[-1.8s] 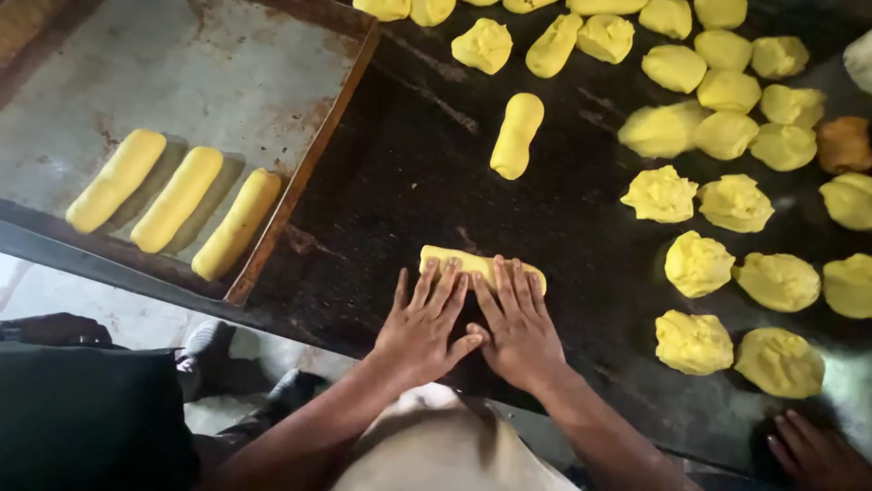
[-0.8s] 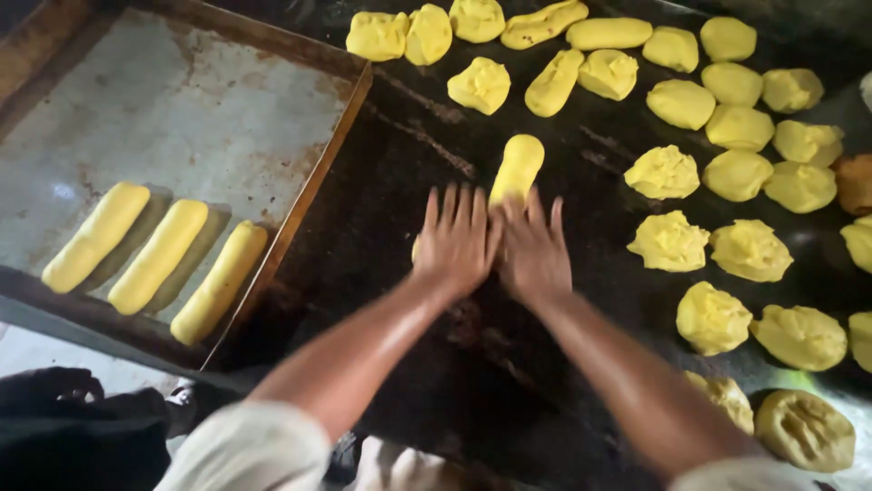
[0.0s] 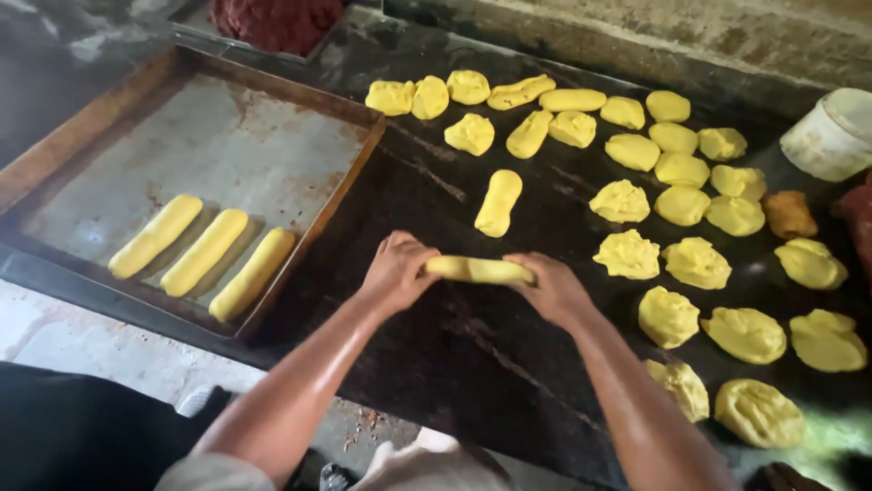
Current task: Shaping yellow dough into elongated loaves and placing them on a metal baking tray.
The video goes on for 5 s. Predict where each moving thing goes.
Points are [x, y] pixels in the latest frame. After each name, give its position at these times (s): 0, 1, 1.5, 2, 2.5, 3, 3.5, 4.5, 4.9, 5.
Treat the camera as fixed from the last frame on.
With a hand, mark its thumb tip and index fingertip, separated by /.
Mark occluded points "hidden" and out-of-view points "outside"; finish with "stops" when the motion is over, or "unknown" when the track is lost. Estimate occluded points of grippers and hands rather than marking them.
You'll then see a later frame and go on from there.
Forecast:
yellow dough piece: [477, 270] [478, 293] [466, 268] [476, 296] [452, 289] [468, 296] [186, 149] [58, 199] [65, 178] [65, 178]
left hand: [434, 275]/[436, 256] [491, 303]/[475, 268] [472, 246]/[467, 230] [422, 215]/[441, 182] [393, 252]/[397, 247] [426, 291]/[418, 274] [163, 188]/[151, 181] [140, 190]/[138, 187] [318, 230]/[306, 208] [380, 292]/[371, 262]
right hand: [508, 282]/[504, 256] [497, 306]/[481, 273] [475, 257]/[474, 224] [640, 225]/[548, 197] [571, 208]/[535, 205] [490, 274]/[497, 259] [230, 125]/[235, 106] unknown

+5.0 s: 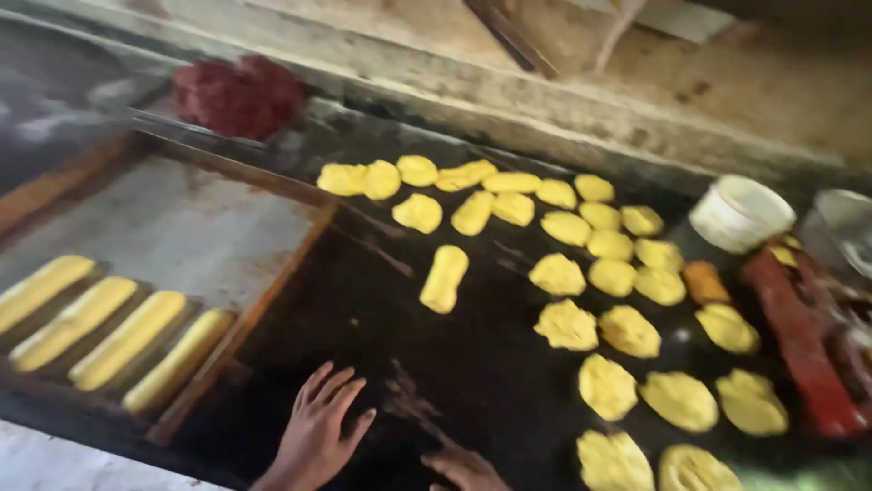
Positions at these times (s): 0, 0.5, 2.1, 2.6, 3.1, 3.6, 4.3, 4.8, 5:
yellow dough piece: hidden hidden hidden [388, 390] [390, 390] [423, 410] [419, 346] [426, 355] [413, 350]
left hand: [368, 412]/[358, 377] [369, 455]/[349, 418] [342, 432]/[337, 411] [329, 429]/[324, 408] [362, 365]/[354, 329] [420, 358]/[409, 329] [418, 319]/[405, 290] [410, 360]/[418, 341] [417, 405]/[410, 360]
right hand: [444, 479]/[436, 459] [555, 321]/[566, 289] unknown

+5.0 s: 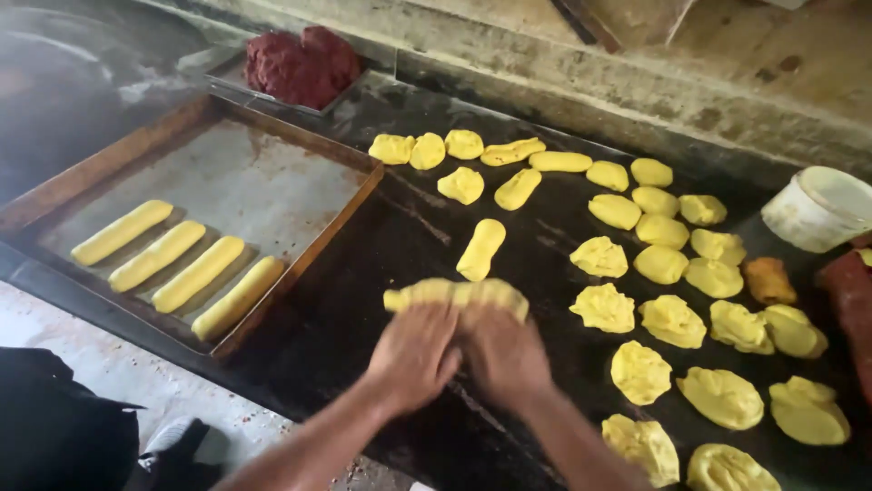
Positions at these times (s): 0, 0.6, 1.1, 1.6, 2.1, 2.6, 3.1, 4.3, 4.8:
yellow dough piece: [456, 297] [456, 323] [454, 335] [456, 324] [451, 316] [467, 338] [452, 337] [453, 330] [442, 341]
left hand: [455, 346]/[453, 307] [458, 248]/[459, 232] [433, 264]/[428, 263] [395, 309]/[389, 301] [454, 341]/[455, 320] [463, 270]/[464, 259] [456, 277]/[458, 280] [451, 324]/[447, 317] [462, 292]/[448, 292]
right hand: [478, 341]/[470, 308] [476, 262]/[481, 229] [487, 280]/[481, 273] [518, 324]/[528, 320] [465, 328]/[459, 313] [488, 276]/[483, 267] [467, 296]/[465, 297] [453, 349]/[454, 330] [448, 297]/[456, 296]

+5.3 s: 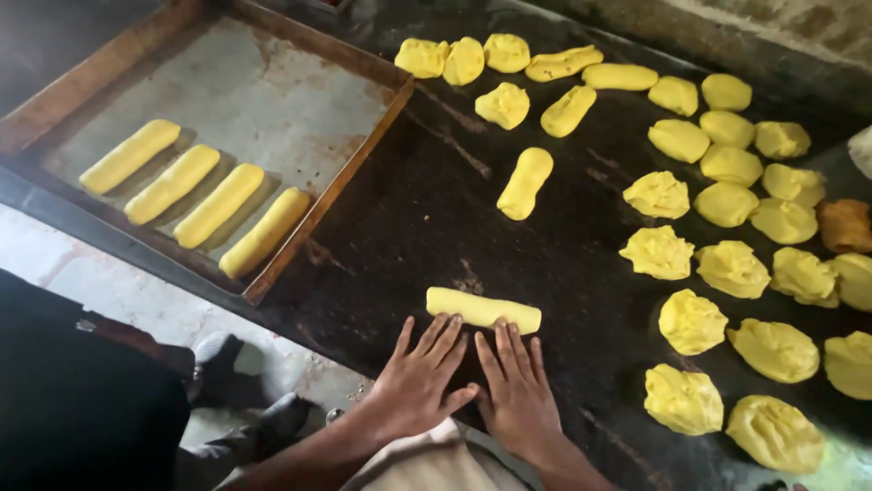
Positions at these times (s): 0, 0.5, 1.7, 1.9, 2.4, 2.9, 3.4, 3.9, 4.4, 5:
yellow dough piece: [482, 310] [491, 250] [502, 277] [487, 275] [489, 291] [473, 320] [485, 296] [487, 295] [469, 304] [267, 87]
left hand: [475, 392]/[460, 334] [508, 214]/[490, 199] [454, 282]/[465, 239] [423, 267]/[447, 233] [436, 302]/[443, 272] [493, 324]/[485, 289] [495, 312]/[477, 275] [424, 220]/[451, 192] [429, 297]/[420, 283] [235, 112]/[224, 105]
right hand: [475, 386]/[487, 333] [497, 223]/[504, 195] [545, 286]/[547, 256] [555, 286]/[561, 264] [528, 313]/[530, 283] [488, 340]/[483, 301] [498, 319]/[494, 280] [630, 234]/[564, 206] [512, 307]/[524, 298] [306, 63]/[307, 45]

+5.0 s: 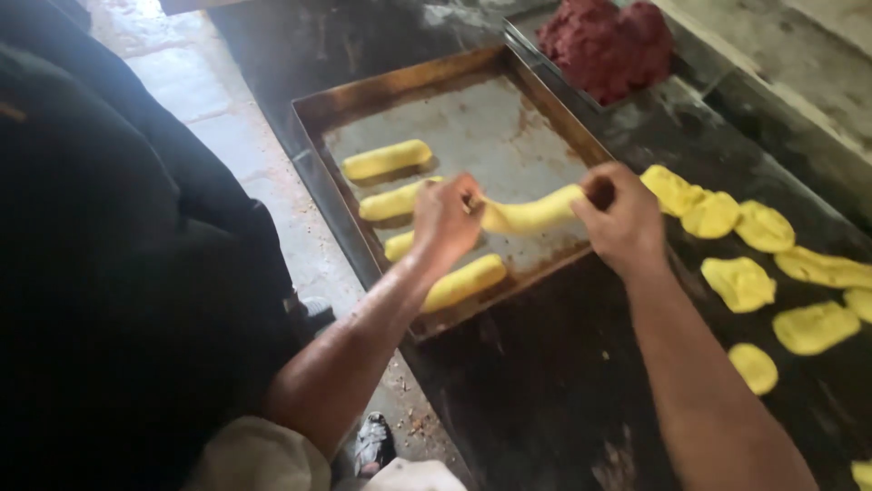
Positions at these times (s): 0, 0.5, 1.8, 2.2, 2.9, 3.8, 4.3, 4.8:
yellow dough piece: [531, 214] [386, 109] [389, 153] stops
yellow dough piece: [738, 284] [738, 284] [738, 284] [738, 284] [738, 284] [738, 284] [729, 286] [833, 372]
left hand: [480, 207]/[475, 198] [345, 118]/[343, 120] [585, 347]/[587, 309] outside/[623, 477] outside/[635, 486] outside/[630, 487] outside/[618, 480] outside/[617, 467]
right hand: [575, 203]/[586, 189] [420, 95]/[425, 88] outside/[598, 489] outside outside [824, 426]/[824, 403] [693, 304]/[705, 275] [816, 389]/[863, 366]

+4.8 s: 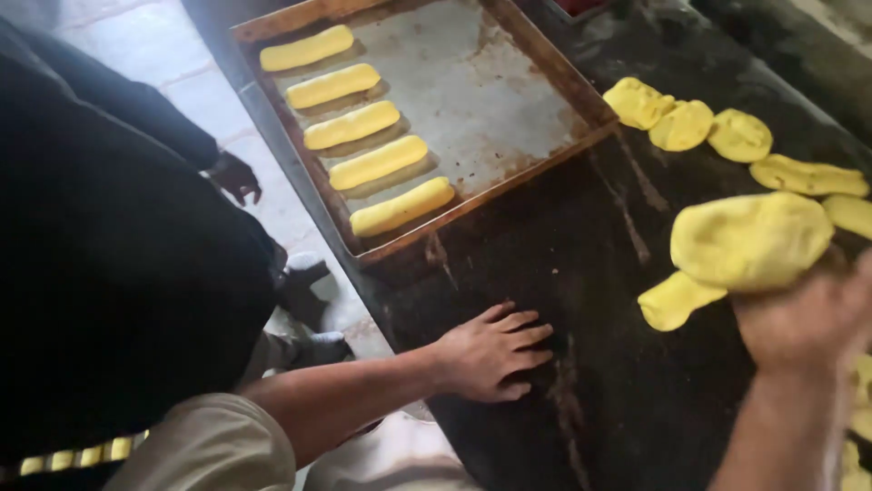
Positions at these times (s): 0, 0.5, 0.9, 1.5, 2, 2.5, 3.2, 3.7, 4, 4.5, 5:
yellow dough piece: [751, 241] [596, 441] [573, 453] [564, 431] [568, 433] [599, 392] [589, 425] [591, 398] [585, 401] [582, 415] [597, 410]
left hand: [525, 390]/[547, 355] [533, 389]/[538, 365] [532, 375]/[544, 341] [618, 393]/[628, 341] outside/[539, 471] [614, 406]/[636, 366] [562, 482]/[575, 415] [629, 358]/[625, 308] [617, 365]/[622, 318] [593, 337]/[588, 322] [538, 346]/[533, 328]
right hand: [737, 263]/[784, 233] [553, 463]/[573, 428] [589, 370]/[632, 339] [601, 375]/[639, 342] outside/[543, 487] [615, 410]/[632, 374] [560, 486]/[588, 438] [622, 363]/[669, 331] [608, 366]/[645, 329] [667, 395]/[653, 372] [676, 461]/[698, 470]

